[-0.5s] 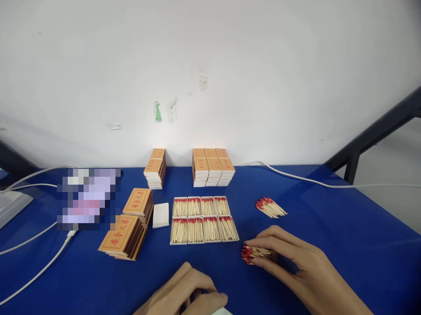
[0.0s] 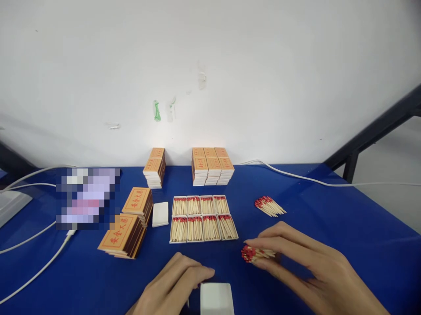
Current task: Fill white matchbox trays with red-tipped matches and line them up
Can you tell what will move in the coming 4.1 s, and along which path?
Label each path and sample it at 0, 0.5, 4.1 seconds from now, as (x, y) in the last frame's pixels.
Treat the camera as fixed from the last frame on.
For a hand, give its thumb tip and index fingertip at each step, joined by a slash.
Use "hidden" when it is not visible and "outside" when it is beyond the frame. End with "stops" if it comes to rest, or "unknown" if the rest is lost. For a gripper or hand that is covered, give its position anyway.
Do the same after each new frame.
bunch of red-tipped matches: (257, 254) (210, 292) (209, 282)
white matchbox tray: (216, 298) hidden (209, 285)
right hand: (252, 257)/(244, 252) (214, 280)/(208, 294) (216, 279)/(205, 271)

